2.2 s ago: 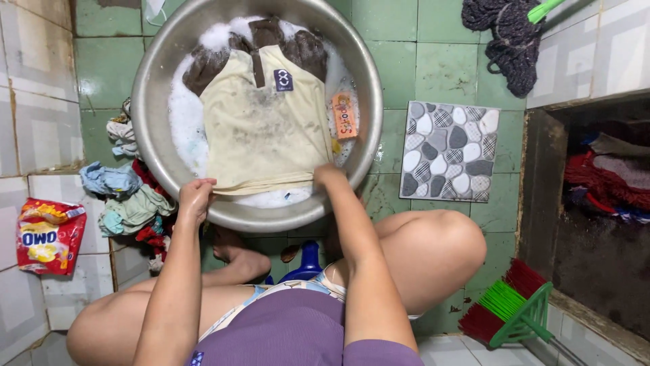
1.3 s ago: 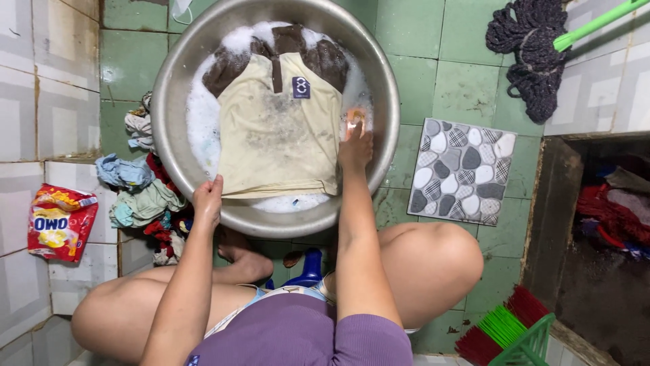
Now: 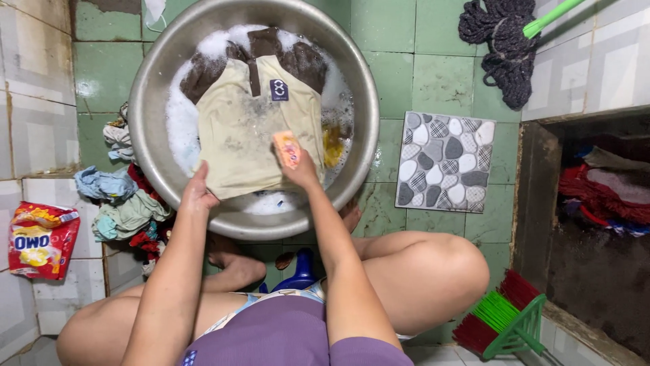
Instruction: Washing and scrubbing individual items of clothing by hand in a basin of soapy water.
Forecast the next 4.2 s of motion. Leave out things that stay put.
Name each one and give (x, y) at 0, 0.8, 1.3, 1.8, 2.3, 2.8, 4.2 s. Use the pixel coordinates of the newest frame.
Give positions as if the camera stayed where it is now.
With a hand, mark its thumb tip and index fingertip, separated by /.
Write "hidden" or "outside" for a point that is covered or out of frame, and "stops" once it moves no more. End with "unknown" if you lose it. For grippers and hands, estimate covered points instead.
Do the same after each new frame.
cream polo shirt with brown sleeves: (257, 119) (261, 122) (258, 121) (261, 123) (261, 124) (261, 122) (252, 143)
orange scrub brush: (288, 150) (293, 150) (299, 154) (292, 136) (291, 150) (298, 151) (284, 139)
left hand: (203, 161)/(217, 160) (214, 169)/(216, 165) (211, 171)/(213, 163) (215, 158)/(217, 161) (206, 152)/(217, 150) (208, 152)/(212, 149) (189, 162)/(207, 157)
right hand: (284, 164)/(295, 150) (287, 167)/(303, 150) (294, 170)/(310, 153) (289, 153)/(304, 133) (293, 167)/(303, 145) (298, 171)/(312, 150) (280, 137)/(284, 144)

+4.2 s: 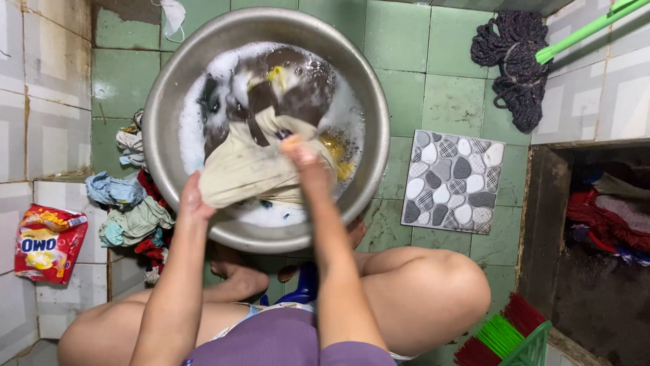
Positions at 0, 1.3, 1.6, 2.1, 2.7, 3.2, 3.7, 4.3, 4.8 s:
cream polo shirt with brown sleeves: (264, 153) (268, 156) (264, 165) (252, 147) (272, 150) (273, 131) (279, 149) (298, 148) (296, 149)
orange scrub brush: (296, 149) (314, 152) (297, 157) (361, 119) (379, 107) (358, 110) (328, 130) (304, 169) (302, 171)
left hand: (202, 170)/(219, 165) (220, 183)/(221, 171) (229, 175)/(242, 172) (155, 149)/(161, 143) (182, 144)/(182, 136) (176, 147)/(174, 143) (224, 161)/(219, 156) (241, 162)/(225, 150) (247, 165)/(227, 150)
right hand: (292, 148)/(295, 155) (305, 170)/(318, 163) (295, 174)/(308, 165) (360, 140)/(352, 126) (384, 121)/(373, 107) (357, 128)/(363, 104) (320, 152)/(339, 143) (303, 187)/(318, 169) (305, 193)/(321, 166)

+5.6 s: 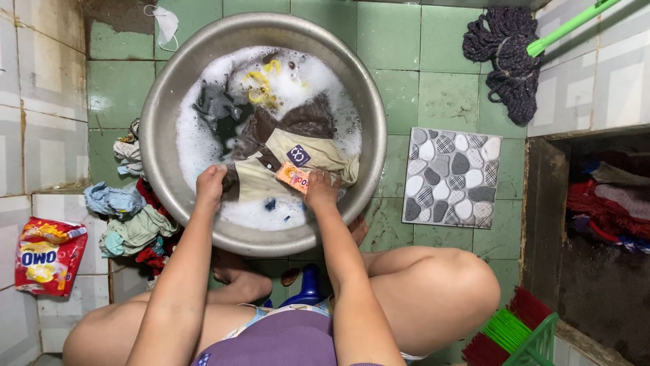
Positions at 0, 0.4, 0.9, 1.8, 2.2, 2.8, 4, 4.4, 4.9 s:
cream polo shirt with brown sleeves: (287, 155) (284, 159) (298, 157) (307, 157) (271, 166) (184, 147) (265, 157) (262, 160) (258, 168)
orange scrub brush: (296, 179) (301, 170) (290, 162) (257, 151) (332, 127) (253, 153) (332, 123) (250, 170) (287, 163)
left hand: (225, 166)/(229, 168) (233, 173)/(235, 173) (238, 168)/(249, 171) (224, 173)/(232, 171) (211, 167)/(217, 164) (108, 131)/(143, 123) (230, 175)/(223, 168) (225, 180)/(229, 176) (218, 179)/(218, 172)
right hand: (307, 194)/(314, 171) (304, 188)/(313, 169) (291, 180)/(306, 157) (269, 166)/(274, 146) (324, 142)/(328, 134) (271, 168)/(238, 141) (318, 136)/(339, 129) (260, 174)/(257, 165) (291, 174)/(286, 162)

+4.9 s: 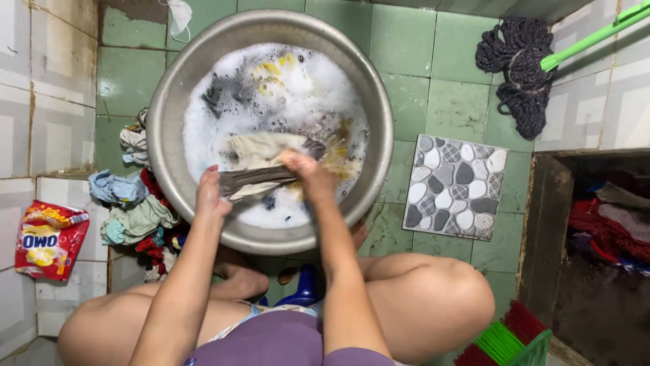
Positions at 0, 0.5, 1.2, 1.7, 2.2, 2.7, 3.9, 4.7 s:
cream polo shirt with brown sleeves: (264, 165) (263, 166) (278, 139) (233, 141) (243, 149) (223, 136) (246, 144) (245, 156)
orange scrub brush: (294, 162) (318, 155) (350, 131) stops
left hand: (224, 172)/(224, 166) (207, 166)/(208, 158) (251, 172)/(254, 165) (233, 137)/(251, 125) (224, 126)/(253, 118) (223, 127)/(254, 111) (228, 122)/(250, 124) (225, 130)/(241, 130)
right hand: (296, 172)/(292, 160) (314, 166)/(319, 147) (310, 117)/(294, 124) (241, 160)/(244, 166) (229, 146)/(226, 128) (214, 142)/(215, 115) (228, 158)/(242, 154) (259, 163)/(260, 176)

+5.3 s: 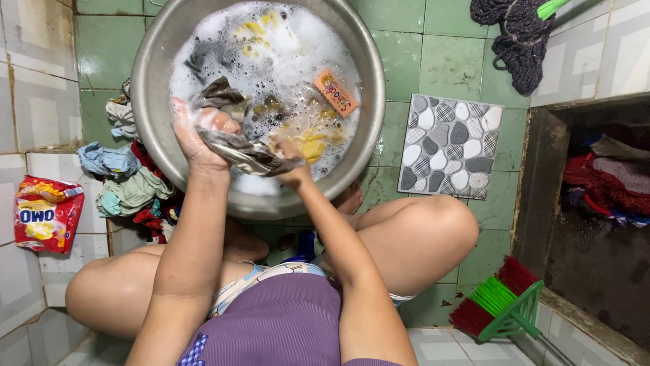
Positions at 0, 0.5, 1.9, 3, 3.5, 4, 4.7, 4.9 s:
cream polo shirt with brown sleeves: (236, 137) (255, 126) (252, 122) (252, 124) (206, 111) (245, 93) (211, 128) (230, 116)
left hand: (169, 101)/(201, 120) (201, 120)/(244, 98) (170, 119)/(208, 96) (144, 95)/(157, 101) (79, 75)/(103, 79) (187, 122)/(226, 127) (200, 109)/(227, 84) (180, 104)/(216, 80)
right hand: (276, 140)/(271, 137) (213, 135)/(236, 84) (229, 134)/(236, 106) (307, 105)/(290, 102) (282, 98)/(297, 85) (203, 61)/(201, 69) (196, 117)/(195, 85) (188, 143)/(185, 105)

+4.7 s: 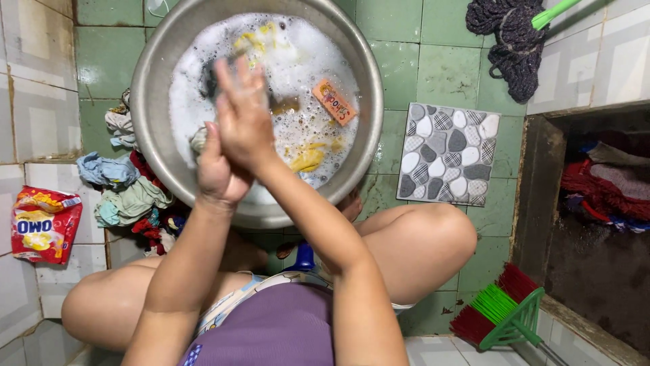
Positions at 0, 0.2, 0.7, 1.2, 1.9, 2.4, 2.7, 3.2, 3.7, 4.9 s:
cream polo shirt with brown sleeves: (211, 134) (230, 122) (227, 132) (226, 119) (221, 114) (220, 121) (230, 115) (218, 114) (203, 116) (230, 118)
left hand: (201, 115)/(227, 91) (180, 110)/(216, 87) (196, 107)/(242, 93) (194, 101)/(247, 103) (215, 109)/(237, 95) (191, 112)/(241, 104) (217, 110)/(241, 112) (169, 103)/(207, 109) (191, 115)/(200, 123) (182, 135)/(230, 119)
right hand: (196, 123)/(195, 92) (189, 149)/(185, 111) (200, 135)/(210, 107) (230, 98)/(229, 93) (209, 128)/(210, 104) (215, 120)/(224, 103) (217, 123)/(221, 134) (254, 118)/(249, 127) (259, 149)/(280, 100) (230, 103)/(229, 98)

